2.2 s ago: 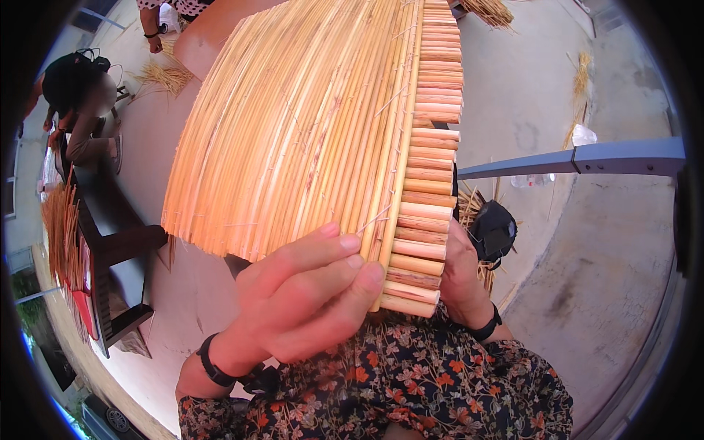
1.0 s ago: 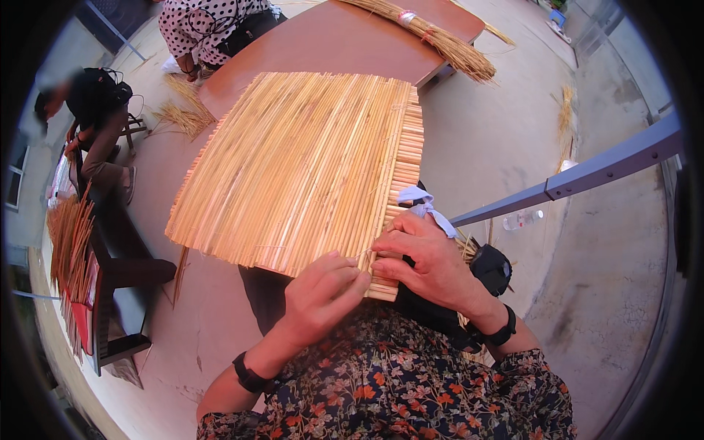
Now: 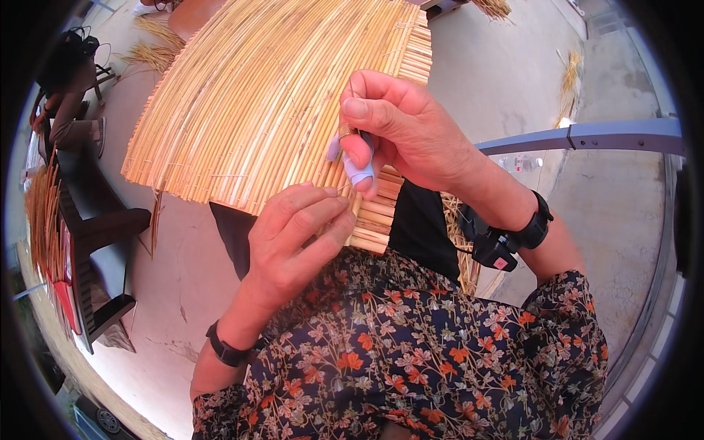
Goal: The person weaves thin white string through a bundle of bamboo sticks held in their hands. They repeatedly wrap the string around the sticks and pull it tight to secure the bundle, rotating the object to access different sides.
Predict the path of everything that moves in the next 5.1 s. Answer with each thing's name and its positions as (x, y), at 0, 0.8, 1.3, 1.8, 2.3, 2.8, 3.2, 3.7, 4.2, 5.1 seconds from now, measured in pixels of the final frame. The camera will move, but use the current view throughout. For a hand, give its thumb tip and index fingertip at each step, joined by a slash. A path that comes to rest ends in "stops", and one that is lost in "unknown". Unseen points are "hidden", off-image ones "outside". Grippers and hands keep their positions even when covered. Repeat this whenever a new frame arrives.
woven bamboo stick mat: (286, 99) (285, 127) (288, 133) (287, 135) (286, 138) (282, 125) (261, 95) (281, 35) (270, 45) outside
left hand: (337, 233)/(344, 218) (340, 272)/(345, 260) (355, 227)/(355, 214) (357, 228)/(354, 212) (358, 229)/(357, 225) (352, 265)/(335, 225) (322, 174)/(333, 157) (253, 9)/outside (250, 25)/outside unknown
right hand: (352, 106)/(349, 129) (380, 191)/(377, 185) (398, 191)/(381, 184) (395, 189)/(371, 187) (387, 176)/(375, 177) (373, 175)/(372, 168) (373, 163)/(365, 160) outside outside unknown

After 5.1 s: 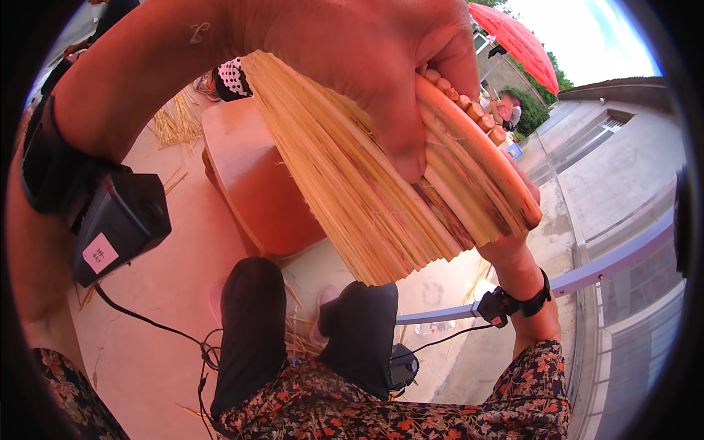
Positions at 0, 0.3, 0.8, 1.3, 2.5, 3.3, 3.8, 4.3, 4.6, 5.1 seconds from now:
woven bamboo stick mat: (363, 176) (374, 172) (393, 158) (405, 165) (243, 289) (240, 293) (239, 295) (238, 285) (321, 287) (360, 153)
thin white string: hidden hidden hidden hidden (300, 376) (296, 389) (298, 402) (305, 399) (396, 278) hidden
left hand: (404, 177)/(438, 168) (426, 191)/(460, 172) (461, 178)/(486, 156) (445, 170)/(462, 145) (244, 400)/(259, 381) (247, 406)/(268, 391) (254, 410)/(268, 388) (261, 394)/(278, 378) (327, 295)/(368, 256) (450, 140)/(455, 84)
right hand: (461, 184)/(450, 165) (449, 203)/(458, 170) (457, 201)/(471, 155) (478, 188)/(474, 149) (339, 386)/(346, 382) (354, 371)/(330, 383) (350, 382)/(313, 396) (351, 377)/(321, 387) (421, 278)/(399, 281) (465, 151)/(447, 131)

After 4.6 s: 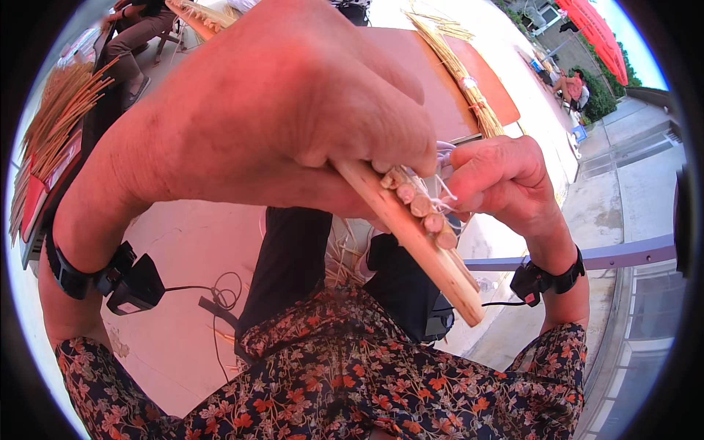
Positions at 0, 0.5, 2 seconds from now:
woven bamboo stick mat: (363, 181) (417, 72) (439, 70)
left hand: (366, 185)/(411, 148) (489, 47)/(502, 15) (435, 21)/outside
right hand: (465, 201)/(442, 197) (523, 95)/(506, 73) (528, 83)/(518, 66)

